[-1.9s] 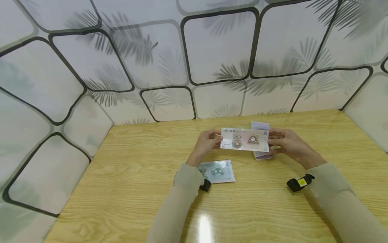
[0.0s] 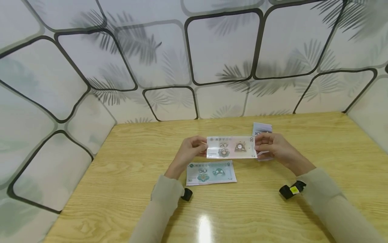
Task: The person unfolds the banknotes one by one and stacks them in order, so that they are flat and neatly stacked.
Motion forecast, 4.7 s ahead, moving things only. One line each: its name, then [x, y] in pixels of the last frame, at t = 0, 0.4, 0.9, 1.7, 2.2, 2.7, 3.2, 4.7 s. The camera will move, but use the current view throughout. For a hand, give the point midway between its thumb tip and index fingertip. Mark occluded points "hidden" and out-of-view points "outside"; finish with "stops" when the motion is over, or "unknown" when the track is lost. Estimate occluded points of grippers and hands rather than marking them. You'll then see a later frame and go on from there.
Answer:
pale brown 20 banknote: [232, 147] [229, 151] [222, 154] [218, 159] [214, 162] [213, 167] [211, 172] [214, 170]
left hand: [208, 144] [205, 147] [199, 150] [194, 153] [191, 156] [190, 159] [188, 163] [212, 141]
right hand: [253, 144] [250, 147] [243, 152] [238, 155] [232, 156] [230, 159] [230, 162] [256, 135]

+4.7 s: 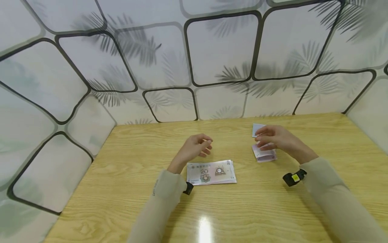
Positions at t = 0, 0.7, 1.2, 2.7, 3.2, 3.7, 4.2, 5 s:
blue 10 banknote: [258, 128] [258, 128] [258, 128] [261, 130] [258, 130] [256, 129] [254, 126] [254, 121]
left hand: [211, 142] [225, 136] [233, 132] [252, 131] [251, 129] [249, 131] [249, 127] [253, 124]
right hand: [256, 136] [264, 131] [272, 128] [270, 125] [267, 124] [266, 123] [261, 122] [254, 115]

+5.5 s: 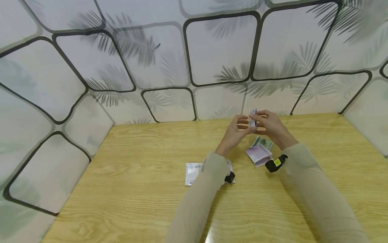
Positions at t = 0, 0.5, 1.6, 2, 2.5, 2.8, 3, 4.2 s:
blue 10 banknote: [253, 120] [249, 121] [239, 127] [238, 130] [234, 133] [231, 134] [230, 135] [223, 148]
left hand: [251, 123] [246, 123] [225, 125] [218, 127] [213, 130] [210, 132] [208, 132] [199, 146]
right hand: [251, 114] [246, 116] [251, 118] [251, 124] [250, 129] [249, 130] [250, 132] [243, 145]

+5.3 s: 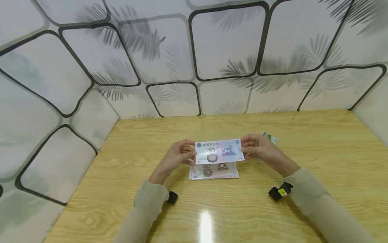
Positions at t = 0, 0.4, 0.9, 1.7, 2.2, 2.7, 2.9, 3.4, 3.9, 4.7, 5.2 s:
blue 10 banknote: [219, 152] [217, 156] [215, 160] [212, 164] [224, 164] stops
left hand: [196, 149] [195, 152] [195, 154] [192, 154] [198, 145] [212, 140] [216, 139] [226, 138] [233, 138] [244, 141] [251, 141]
right hand: [240, 147] [236, 150] [233, 154] [234, 154] [253, 134] [268, 128] [271, 128] [278, 131] [281, 134] [277, 140] [276, 141]

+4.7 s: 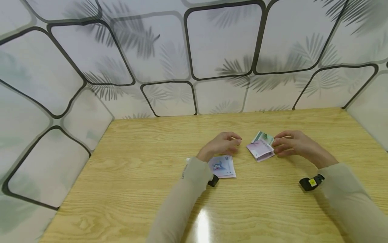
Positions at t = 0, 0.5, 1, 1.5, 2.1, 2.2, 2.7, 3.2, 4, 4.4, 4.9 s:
purple 5 banknote: [261, 150] [261, 150] [259, 150] [258, 150] [258, 144] [258, 145] [252, 143] [248, 138] [245, 138] [242, 140] [238, 141]
left hand: [241, 141] [248, 141] [252, 143] [254, 146] [242, 133] [241, 134] [234, 134] [228, 134] [221, 134] [218, 136] [215, 138]
right hand: [273, 139] [272, 140] [267, 144] [263, 145] [265, 140] [265, 140] [263, 139] [265, 136] [261, 137] [258, 138] [255, 139]

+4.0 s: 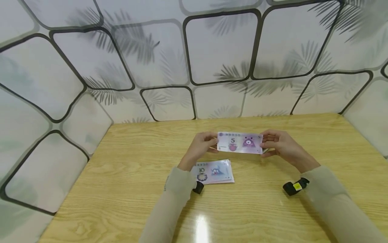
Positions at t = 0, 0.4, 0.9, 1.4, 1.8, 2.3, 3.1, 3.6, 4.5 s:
purple 5 banknote: [240, 142] [238, 144] [234, 145] [232, 146] [229, 147] [225, 150] [221, 155] [214, 158] [212, 166]
left hand: [219, 139] [216, 140] [213, 142] [210, 143] [207, 145] [203, 147] [199, 152] [194, 154] [193, 161]
right hand: [259, 141] [256, 142] [253, 143] [250, 144] [246, 146] [241, 149] [238, 154] [231, 155] [228, 163]

